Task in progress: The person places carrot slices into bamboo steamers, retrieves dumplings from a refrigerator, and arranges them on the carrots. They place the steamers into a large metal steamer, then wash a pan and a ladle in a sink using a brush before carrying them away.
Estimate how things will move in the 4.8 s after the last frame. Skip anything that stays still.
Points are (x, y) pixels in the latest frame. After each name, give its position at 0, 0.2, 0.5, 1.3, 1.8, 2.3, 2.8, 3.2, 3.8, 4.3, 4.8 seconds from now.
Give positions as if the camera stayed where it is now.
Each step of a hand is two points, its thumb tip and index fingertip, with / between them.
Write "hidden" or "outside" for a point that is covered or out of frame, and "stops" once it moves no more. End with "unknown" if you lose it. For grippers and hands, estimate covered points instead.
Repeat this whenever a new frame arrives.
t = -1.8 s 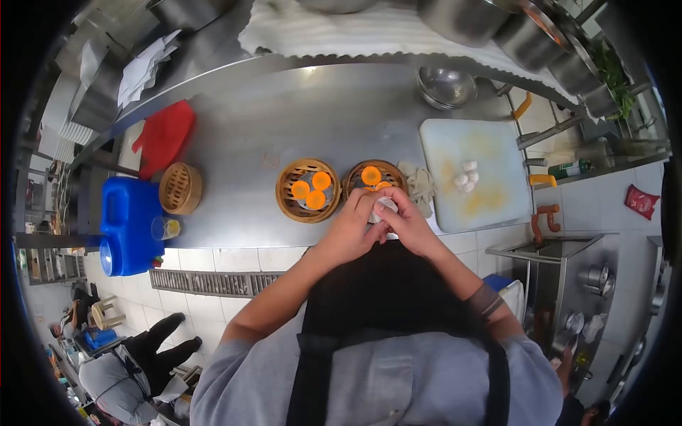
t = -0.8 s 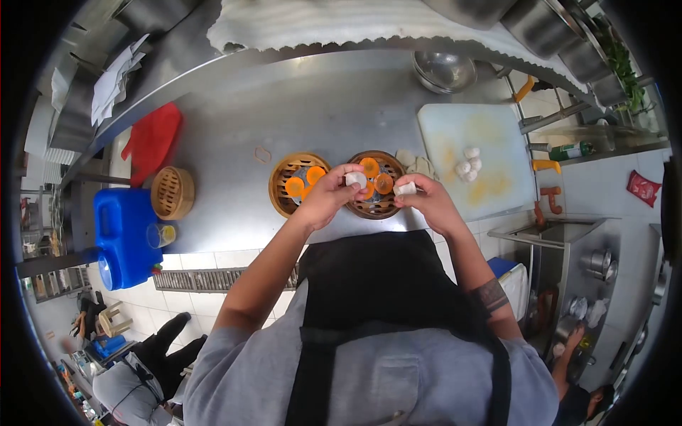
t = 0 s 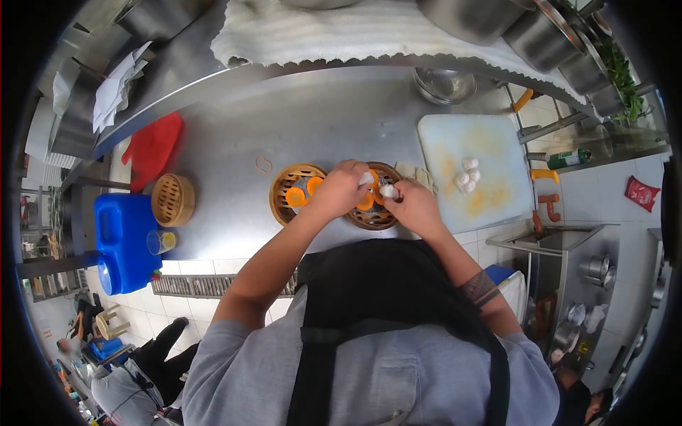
white dumpling: (468, 185) (468, 185) (468, 185) (465, 200) (420, 225) (361, 210) (363, 203) stops
white dumpling: (461, 179) (461, 179) (461, 179) (417, 202) (377, 222) (340, 218) hidden hidden hidden hidden hidden
left hand: (368, 184)/(367, 169) (368, 186)/(372, 172) (366, 189)/(375, 174) (457, 200)/(466, 192) (387, 229)/(389, 225) (357, 217)/(359, 213) (348, 186)/(354, 176) (364, 182)/(367, 173) (364, 205)/(360, 192) stops
right hand: (389, 200)/(398, 194) (386, 201)/(395, 193) (381, 199)/(390, 184) (462, 204)/(472, 192) (416, 236)/(417, 222) (367, 220)/(355, 203) (366, 206)/(360, 192) (390, 201)/(390, 180) (389, 193)/(385, 175) (374, 184)/(363, 176) (387, 191)/(377, 174)

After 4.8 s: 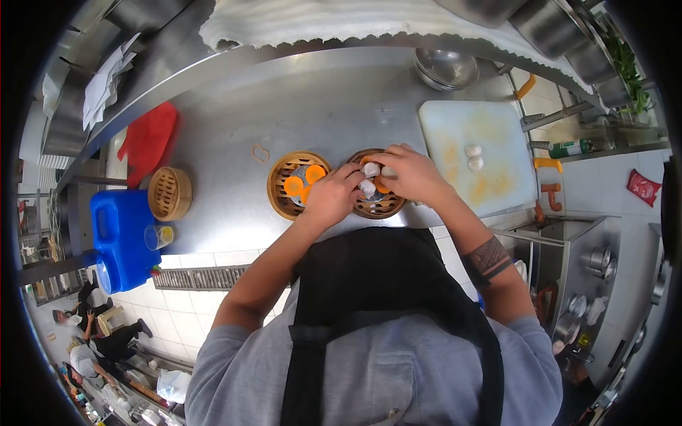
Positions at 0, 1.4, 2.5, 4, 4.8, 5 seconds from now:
white dumpling: hidden (355, 210) (294, 188) (284, 190) (286, 196) (286, 198)
white dumpling: (473, 150) (483, 154) (329, 211) (295, 175) (305, 176) (304, 176)
white dumpling: (475, 163) (479, 165) (332, 227) hidden (309, 203) (305, 198)
left hand: (360, 193)/(363, 178) (370, 219)/(369, 199) (292, 203)/(295, 177) (283, 196)/(283, 179) (301, 185)/(309, 171) (302, 181)/(311, 168)
right hand: (389, 178)/(378, 161) (478, 156)/(479, 146) (337, 219)/(335, 200) (306, 189)/(305, 170) (307, 212)/(311, 192) (302, 209)/(309, 192)

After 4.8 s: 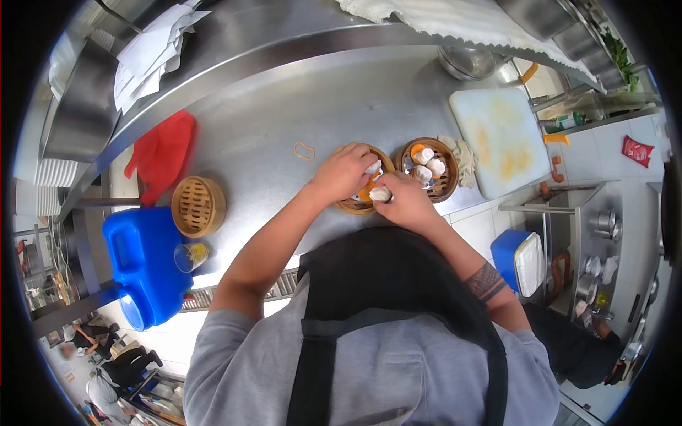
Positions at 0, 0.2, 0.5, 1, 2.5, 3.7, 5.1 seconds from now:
white dumpling: (424, 155) (424, 155) (424, 155) (424, 155) (424, 155) (432, 135) (614, 177)
white dumpling: (436, 167) (436, 167) (436, 167) (436, 167) (436, 167) (440, 152) (615, 191)
white dumpling: (422, 174) (422, 174) (422, 174) (422, 174) (422, 174) (423, 151) (614, 185)
white dumpling: (352, 190) (352, 191) (352, 191) (355, 182) (356, 179) (381, 207) hidden
white dumpling: (373, 167) (370, 167) (368, 168) (368, 168) (368, 168) (387, 186) hidden
white dumpling: (379, 194) (373, 189) (371, 188) (368, 188) (368, 190) (398, 212) (612, 202)
dark bamboo steamer: (427, 169) (427, 169) (427, 169) (427, 169) (426, 168) (429, 150) (610, 186)
light bamboo steamer: (363, 181) (363, 181) (363, 181) (363, 181) (363, 181) (382, 203) (604, 196)
left hand: (369, 176)/(377, 162) (369, 173)/(376, 159) (366, 175)/(376, 161) (352, 187)/(358, 169) (335, 189)/(327, 159) (363, 227)/(346, 202) (612, 197)/(617, 197)
right hand: (379, 203)/(381, 182) (373, 200)/(377, 183) (372, 198)/(379, 182) (368, 196)/(372, 181) (425, 192)/(424, 181) (413, 191)/(423, 179) (610, 198)/(611, 197)

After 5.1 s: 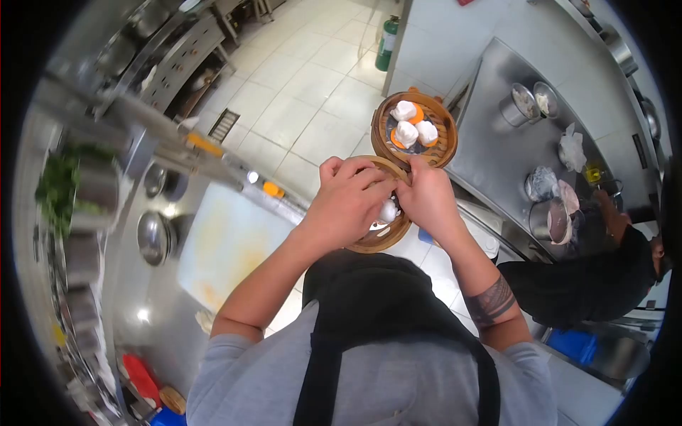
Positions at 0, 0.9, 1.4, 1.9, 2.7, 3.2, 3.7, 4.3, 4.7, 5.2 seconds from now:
white dumpling: (404, 111) outside outside outside outside outside outside outside stops
white dumpling: (426, 132) outside outside outside outside outside outside outside stops
white dumpling: (406, 133) outside outside outside outside outside outside outside stops
white dumpling: hidden (352, 19) outside outside outside outside outside outside stops
white dumpling: hidden (357, 10) outside outside outside outside outside outside stops
white dumpling: (387, 212) (369, 20) outside outside outside outside outside outside stops
dark bamboo steamer: (413, 130) outside outside outside outside outside outside outside stops
light bamboo steamer: (372, 207) (355, 25) outside outside outside outside outside outside stops
left hand: (379, 202)/(395, 185) (307, 22)/(307, 16) (264, 4)/(264, 5) (258, 58)/(260, 61) outside outside outside outside outside outside
right hand: (402, 181)/(410, 169) (373, 7)/(376, 4) outside outside outside outside outside outside outside outside

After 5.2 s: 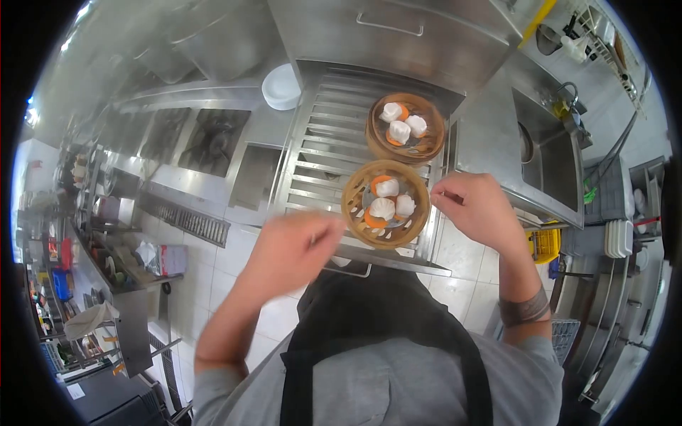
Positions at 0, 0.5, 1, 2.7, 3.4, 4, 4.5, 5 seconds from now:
metal ladle with wooden handle: hidden hidden hidden (515, 148) (515, 148) (515, 150) (516, 151) (553, 157)
bamboo wok brush: hidden hidden hidden hidden (614, 66) hidden hidden (633, 78)
chrome faucet handle: hidden hidden hidden (574, 100) (563, 108) (554, 104) stops
left hand: (339, 234)/(340, 229) (386, 119)/(384, 117) (343, 319)/(335, 316) (411, 155)/(414, 171) (560, 170)/(550, 167) (557, 103)/(556, 107) (519, 162)/(513, 163) (556, 164)/(556, 169)
right hand: (440, 198)/(440, 196) (469, 235)/(468, 232) (475, 238)/(475, 236) (531, 138)/(529, 139) (553, 110)/(557, 102) (625, 98)/(624, 93) (629, 74)/(629, 72) unknown

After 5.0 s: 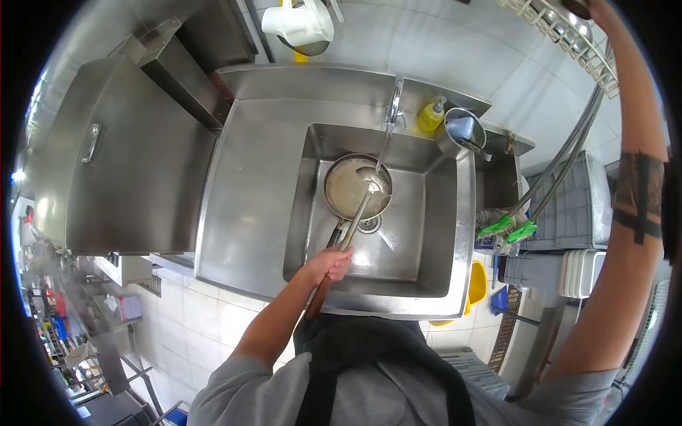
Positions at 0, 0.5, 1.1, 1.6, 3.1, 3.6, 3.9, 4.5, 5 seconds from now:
metal ladle with wooden handle: (350, 234) (348, 232) (338, 252) (335, 237) (329, 247) (345, 224) (373, 202) (358, 224) (306, 203)
bamboo wok brush: (576, 7) (402, 197) (408, 192) (413, 208) (384, 205) (419, 189) (437, 236) (431, 195) (420, 217)
left hand: (351, 248)/(347, 259) (357, 235)/(347, 242) (342, 271)/(335, 275) (330, 256)/(322, 259) (323, 262)/(320, 254) (351, 238)/(350, 240) (366, 186)/(368, 186) (382, 195)/(387, 198) (346, 195)/(344, 193)

